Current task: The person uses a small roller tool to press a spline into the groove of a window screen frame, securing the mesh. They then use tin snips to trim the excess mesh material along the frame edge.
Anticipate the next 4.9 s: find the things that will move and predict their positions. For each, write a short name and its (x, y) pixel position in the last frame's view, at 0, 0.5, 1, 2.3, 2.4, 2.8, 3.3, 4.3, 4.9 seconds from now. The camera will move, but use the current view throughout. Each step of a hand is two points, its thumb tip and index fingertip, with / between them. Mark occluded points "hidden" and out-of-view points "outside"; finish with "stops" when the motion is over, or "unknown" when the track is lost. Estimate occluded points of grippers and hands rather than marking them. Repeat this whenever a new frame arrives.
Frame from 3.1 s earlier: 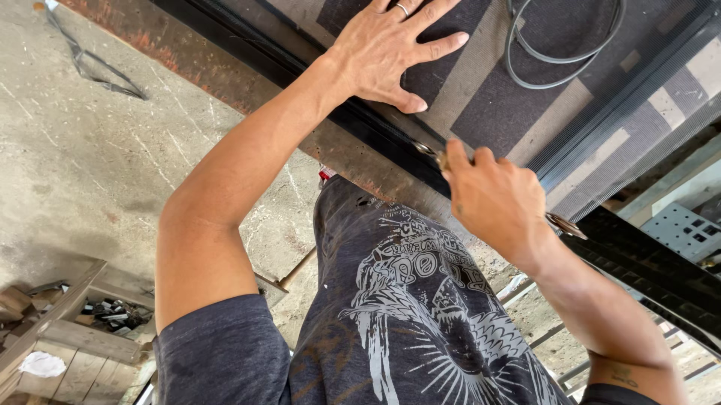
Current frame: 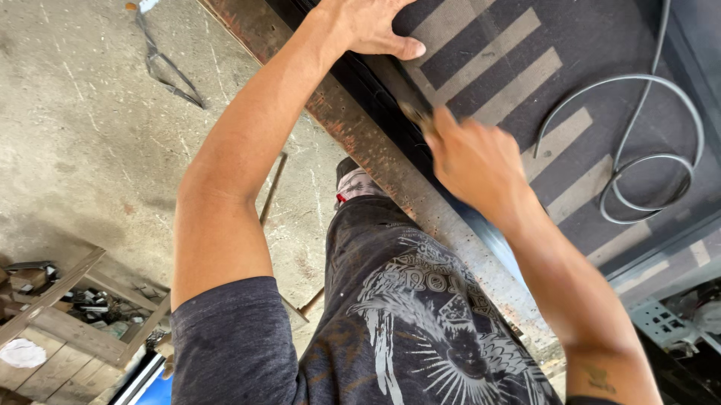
double-wheeled spline roller: (445, 137) (503, 202) (411, 88) outside outside outside outside outside outside
right hand: (433, 139)/(445, 128) (489, 205)/(493, 188) (372, 75)/(381, 46) outside outside outside outside outside outside

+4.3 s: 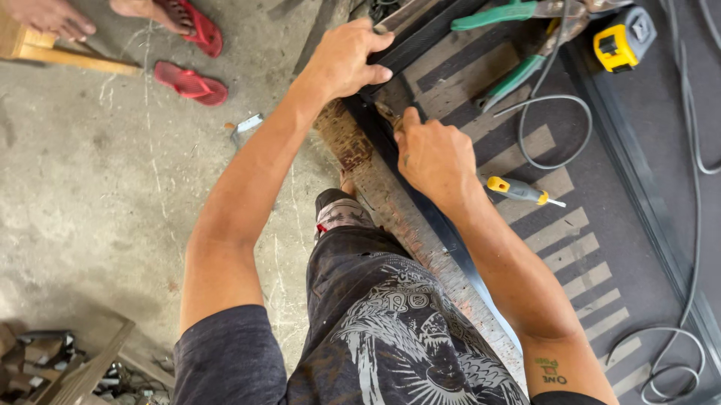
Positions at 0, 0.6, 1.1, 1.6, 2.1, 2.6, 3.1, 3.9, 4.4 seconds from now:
double-wheeled spline roller: (422, 143) (416, 136) (419, 143) (536, 313) (542, 375) outside outside outside outside
long gray rubber spline: (682, 327) (682, 327) (682, 327) (682, 327) (682, 327) (666, 311) (702, 389) (605, 345) (555, 354)
right hand: (400, 135)/(415, 126) (398, 136)/(413, 127) (402, 142)/(414, 133) (511, 297)/(516, 281) (530, 379)/(534, 367) outside outside outside outside

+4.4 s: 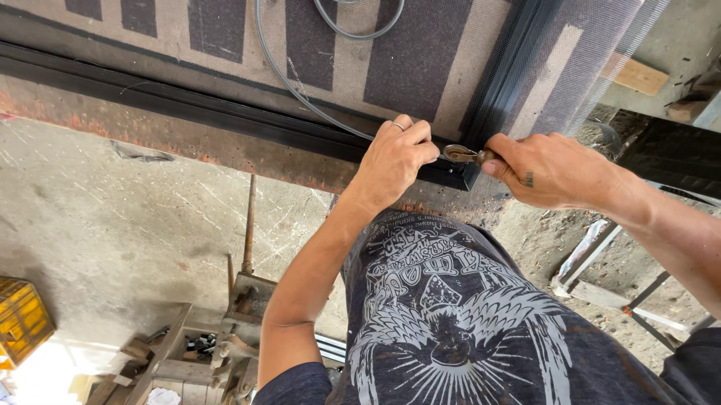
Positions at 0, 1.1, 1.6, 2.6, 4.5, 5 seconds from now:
double-wheeled spline roller: (501, 161) (497, 163) (499, 158) (495, 170) (470, 170) (468, 168)
long gray rubber spline: (282, 77) (304, 97) (301, 96) (310, 102) hidden hidden
left hand: (430, 157)/(432, 161) (392, 154)/(405, 154) (394, 153)/(406, 154) (392, 153)/(399, 157) unknown
right hand: (484, 167)/(501, 168) (474, 175)/(501, 171) (478, 173)/(500, 168) (470, 185)/(505, 178) (454, 180)/(477, 169) (459, 180)/(477, 169)

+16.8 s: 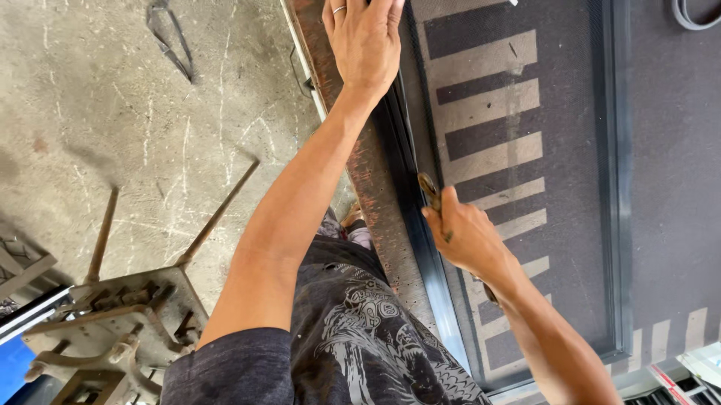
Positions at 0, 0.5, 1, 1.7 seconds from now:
double-wheeled spline roller: (453, 231) (452, 236) (436, 165) (434, 169)
long gray rubber spline: (402, 96) (398, 111) (431, 47) outside
right hand: (430, 212)/(447, 215) (422, 197)/(441, 198) (410, 160)/(435, 156) (405, 135)/(428, 126)

